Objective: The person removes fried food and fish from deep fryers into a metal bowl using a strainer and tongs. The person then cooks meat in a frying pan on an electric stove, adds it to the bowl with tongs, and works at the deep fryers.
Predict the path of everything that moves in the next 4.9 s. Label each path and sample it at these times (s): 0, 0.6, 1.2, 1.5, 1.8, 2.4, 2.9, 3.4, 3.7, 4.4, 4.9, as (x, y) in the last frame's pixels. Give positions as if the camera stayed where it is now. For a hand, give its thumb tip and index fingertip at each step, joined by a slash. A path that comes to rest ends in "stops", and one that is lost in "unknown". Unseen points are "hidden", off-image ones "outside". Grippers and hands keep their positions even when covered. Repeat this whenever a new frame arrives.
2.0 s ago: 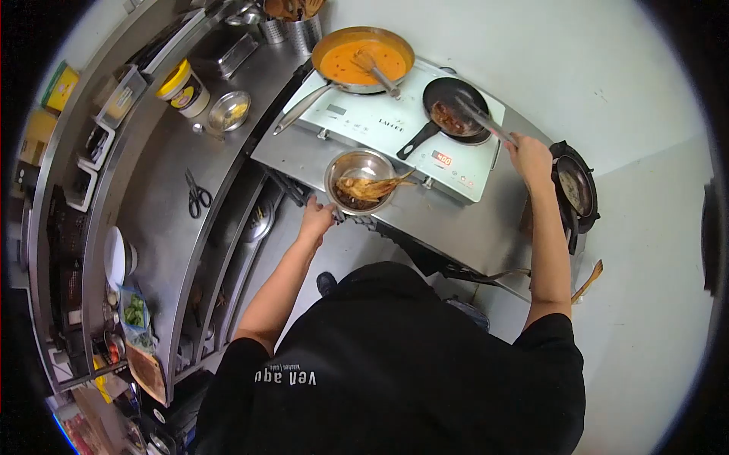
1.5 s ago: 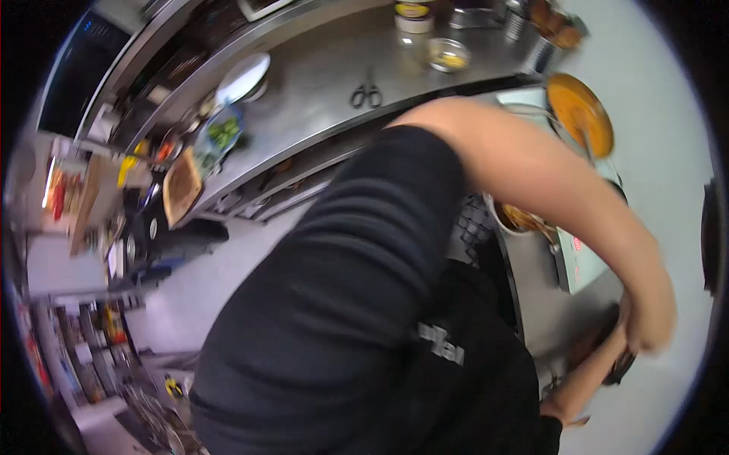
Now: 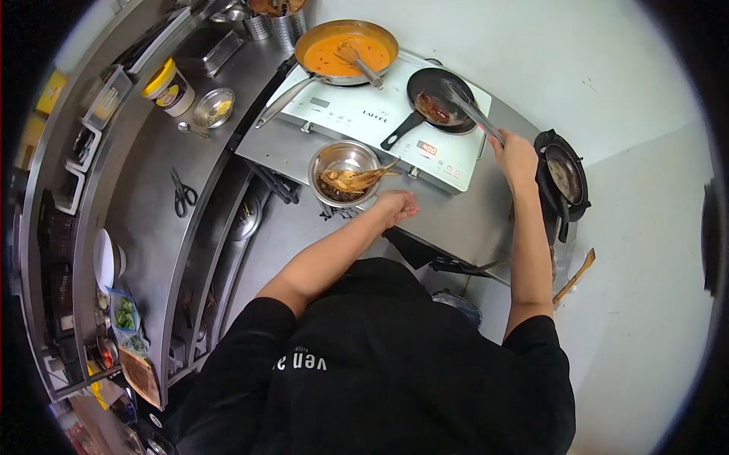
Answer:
metal tongs: (476, 116) (498, 130) (502, 134) (502, 136) (501, 135) (476, 112) (206, 174) (122, 253) (118, 260) stops
left hand: (412, 193)/(412, 194) (413, 174)/(414, 177) (414, 174)/(412, 177) (412, 173)/(415, 177) (410, 172)/(416, 177) (403, 205)/(406, 212) (229, 200)/(245, 201) (131, 261)/(136, 261) (127, 274)/(132, 276) (123, 277)/(129, 278) (124, 280)/(130, 279)
right hand: (493, 138)/(499, 134) (510, 153)/(518, 150) (515, 160)/(523, 161) (514, 162)/(523, 162) (513, 162)/(522, 163) (491, 140)/(502, 140) (240, 210)/(240, 207) (79, 193)/(84, 194) (63, 170)/(65, 169) (54, 176)/(51, 169) (55, 177)/(52, 168)

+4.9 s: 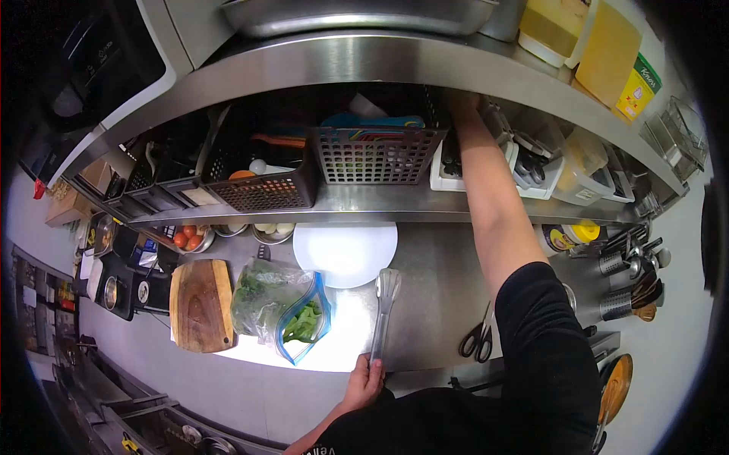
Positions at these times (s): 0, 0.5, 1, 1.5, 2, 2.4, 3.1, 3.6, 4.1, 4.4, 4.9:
metal tongs: (382, 318) (382, 314) (426, 310) (597, 419) outside outside stops
metal fork: hidden hidden (526, 282) (581, 442) outside outside outside outside outside stops
left hand: (379, 361)/(380, 362) (380, 357)/(380, 359) (441, 355)/(433, 345) (570, 451)/(572, 444) outside outside outside stops
right hand: (437, 72)/(446, 58) (486, 59)/(492, 58) (577, 226)/(575, 225) (576, 453)/(578, 439) outside outside outside outside outside outside outside

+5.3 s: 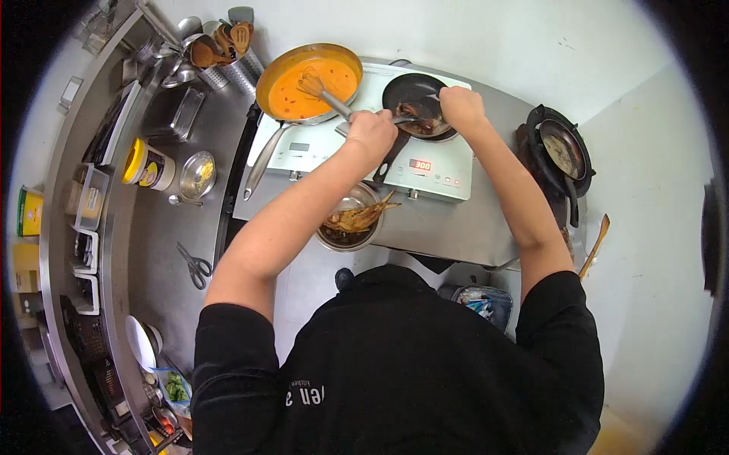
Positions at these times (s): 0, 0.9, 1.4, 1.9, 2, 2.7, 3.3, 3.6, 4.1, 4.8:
metal tongs: (396, 121) (384, 117) (386, 115) (389, 115) (390, 114) (392, 114) (404, 118) (408, 115) stops
metal fork: (436, 97) (423, 114) (440, 109) (436, 174) (439, 172) (471, 156) (438, 170) (467, 139) (450, 124) (446, 124)
left hand: (374, 136)/(376, 133) (365, 131)/(364, 129) (367, 132)/(368, 127) (369, 125)/(369, 122) (369, 125)/(368, 123) (371, 125)/(372, 123) (384, 127)/(386, 123) (390, 120)/(390, 116) stops
right hand: (448, 103)/(447, 104) (433, 120)/(435, 122) (446, 115)/(452, 120) (411, 199)/(425, 202) (410, 197)/(424, 201) (443, 184)/(458, 193) (422, 192)/(432, 200) (475, 155)/(474, 147) (460, 136)/(458, 137) (454, 137)/(455, 140)

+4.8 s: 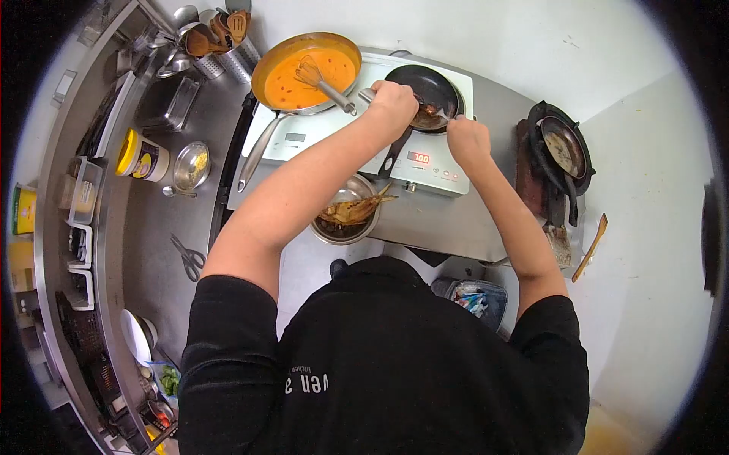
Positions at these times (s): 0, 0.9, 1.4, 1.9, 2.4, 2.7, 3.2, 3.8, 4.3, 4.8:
metal tongs: (410, 107) (408, 112) (409, 110) (408, 112) (383, 119) (398, 126) (286, 144) (417, 154) (455, 158) (477, 104)
metal fork: (447, 117) (450, 98) (422, 100) (423, 92) (478, 103) (424, 142) (458, 181) (481, 211) (478, 214) (475, 218)
browned sausage meat: (428, 113) (418, 105) (404, 99) (411, 97) (427, 122) stops
left hand: (391, 116)/(393, 111) (388, 137)/(393, 123) (389, 136)/(392, 124) (388, 138)/(390, 126) (364, 158)/(357, 138) (398, 183)/(392, 177) (309, 199)/(312, 192) (415, 208)/(418, 202) (459, 207)/(452, 194) (433, 219)/(426, 188)
right hand: (454, 131)/(455, 133) (466, 110)/(466, 113) (434, 104)/(434, 105) (435, 95)/(438, 96) (481, 141)/(483, 133) (434, 176)/(432, 169) (435, 188)/(432, 176) (478, 229)/(482, 223) (451, 214)/(456, 189) (503, 138)/(510, 141)

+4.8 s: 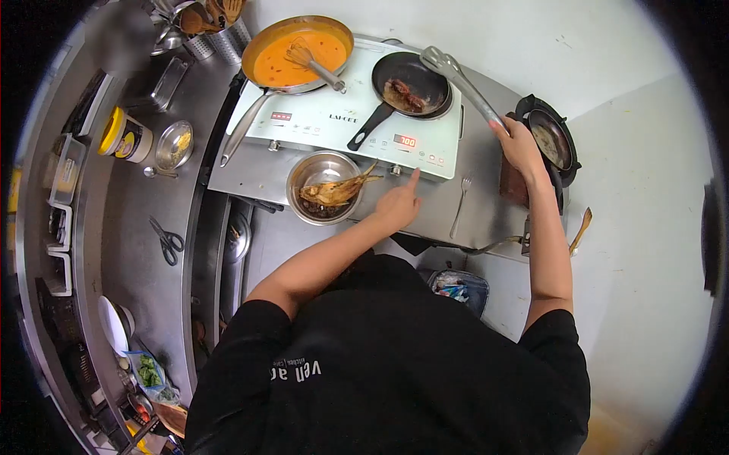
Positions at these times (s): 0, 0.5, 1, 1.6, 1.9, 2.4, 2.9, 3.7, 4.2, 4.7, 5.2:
metal tongs: (467, 88) (439, 99) (442, 101) (453, 103) (399, 152) (185, 309) (157, 438) outside outside outside outside
metal bowl with fried fish: (325, 188) (325, 188) (325, 188) (313, 190) (297, 220) (191, 421) outside outside hidden hidden hidden
browned sausage meat: (406, 94) (417, 88) (413, 89) (379, 83) (268, 206) (197, 379) outside outside outside outside hidden
left hand: (418, 201)/(412, 170) (438, 189)/(444, 153) (436, 191)/(440, 158) (309, 211)/(304, 206) (301, 234)/(293, 219) (214, 392)/(205, 380) outside outside outside unknown
right hand: (491, 121)/(498, 126) (473, 118)/(480, 116) (470, 117)/(476, 113) (482, 130)/(490, 122) (437, 167)/(436, 153) (173, 392)/(157, 380) outside outside outside outside outside

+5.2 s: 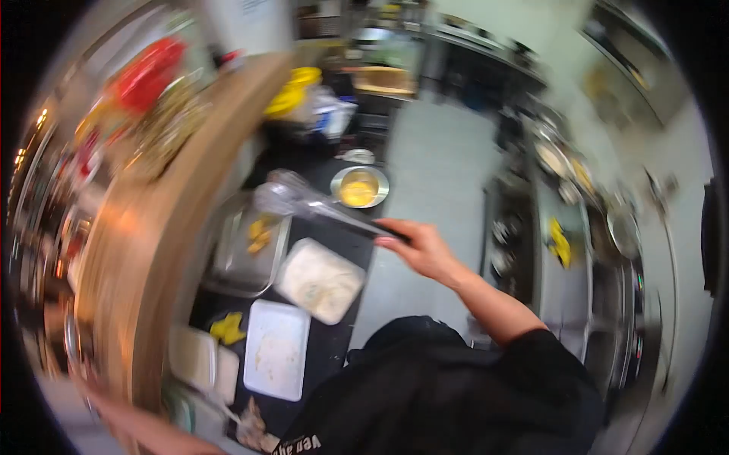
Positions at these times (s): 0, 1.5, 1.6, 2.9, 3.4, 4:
metal tongs: (330, 213) (558, 422) (556, 442) (583, 417) hidden hidden
round mesh strainer: (622, 241) (622, 241) (622, 241) (622, 241) (619, 232) (643, 238)
left hand: (78, 360)/(81, 350) (605, 261)/(611, 242) (602, 269)/(609, 249) (598, 194)/(595, 188) (591, 204)/(588, 208) (611, 229)/(605, 236)
right hand: (378, 244)/(377, 224) (557, 424)/(557, 428) (552, 443)/(552, 447) (603, 443)/(602, 442) (586, 263)/(583, 263) (614, 229)/(608, 226)

